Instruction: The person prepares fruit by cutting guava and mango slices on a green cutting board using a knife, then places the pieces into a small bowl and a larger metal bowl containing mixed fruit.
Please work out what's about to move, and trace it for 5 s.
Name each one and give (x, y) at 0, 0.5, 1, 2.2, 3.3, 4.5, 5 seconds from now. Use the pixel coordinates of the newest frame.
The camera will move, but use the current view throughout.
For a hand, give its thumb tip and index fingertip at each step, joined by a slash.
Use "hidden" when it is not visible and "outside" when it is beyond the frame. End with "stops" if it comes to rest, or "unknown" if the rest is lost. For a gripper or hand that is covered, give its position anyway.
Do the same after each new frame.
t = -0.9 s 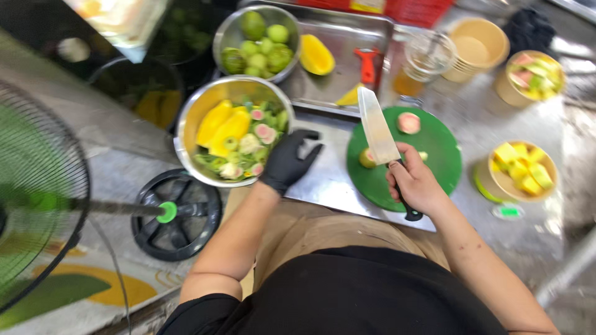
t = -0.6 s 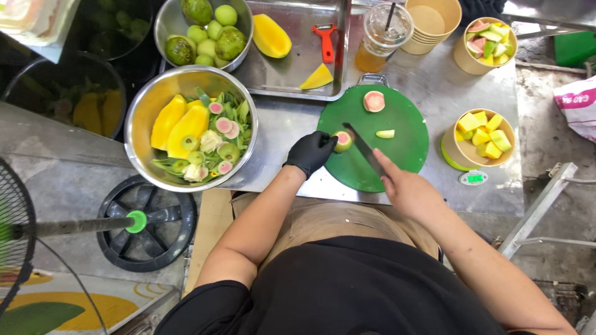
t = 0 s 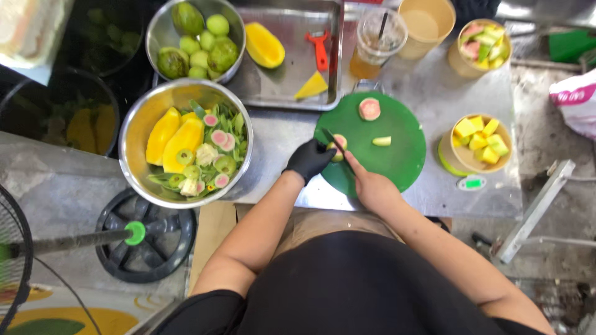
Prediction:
kitchen knife with black handle: (345, 154) (355, 160) (345, 155) (532, 245) (391, 167) (501, 232) (469, 211)
pink guava piece: (337, 147) (333, 144) (333, 143) (481, 156) stops
pink guava half: hidden (368, 131) (368, 131) (368, 131) (371, 152) (482, 146) (471, 145)
pink guava half: (370, 110) (370, 110) (370, 110) (370, 110) (370, 110) (370, 110) (362, 128)
left hand: (337, 153)/(328, 149) (329, 149)/(323, 135) (328, 147)/(321, 143) (474, 146)/(482, 127) (365, 151)/(360, 149) (490, 155)/(499, 136) (369, 128)/(368, 121)
right hand: (358, 182)/(352, 154) (370, 185)/(363, 155) (358, 179)/(351, 150) (506, 272)/(542, 256) (406, 196)/(399, 165) (484, 260)/(514, 241) (462, 241)/(484, 214)

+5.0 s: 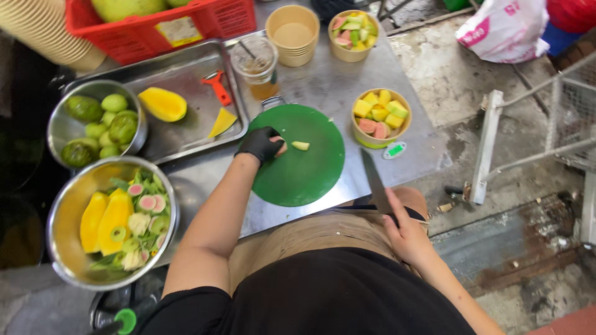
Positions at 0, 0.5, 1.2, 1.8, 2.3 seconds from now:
kitchen knife with black handle: (378, 188) (296, 170) (282, 160) (371, 175) (438, 205)
pink guava half: (278, 145) (278, 156) (276, 154) (288, 141) (396, 121)
left hand: (281, 144)/(279, 137) (270, 157)/(264, 150) (268, 156)/(258, 158) (300, 143)/(295, 128) (398, 138)/(405, 116)
right hand: (385, 216)/(389, 185) (315, 187)/(299, 163) (297, 177)/(282, 153) (375, 201)/(381, 169) (429, 233)/(447, 208)

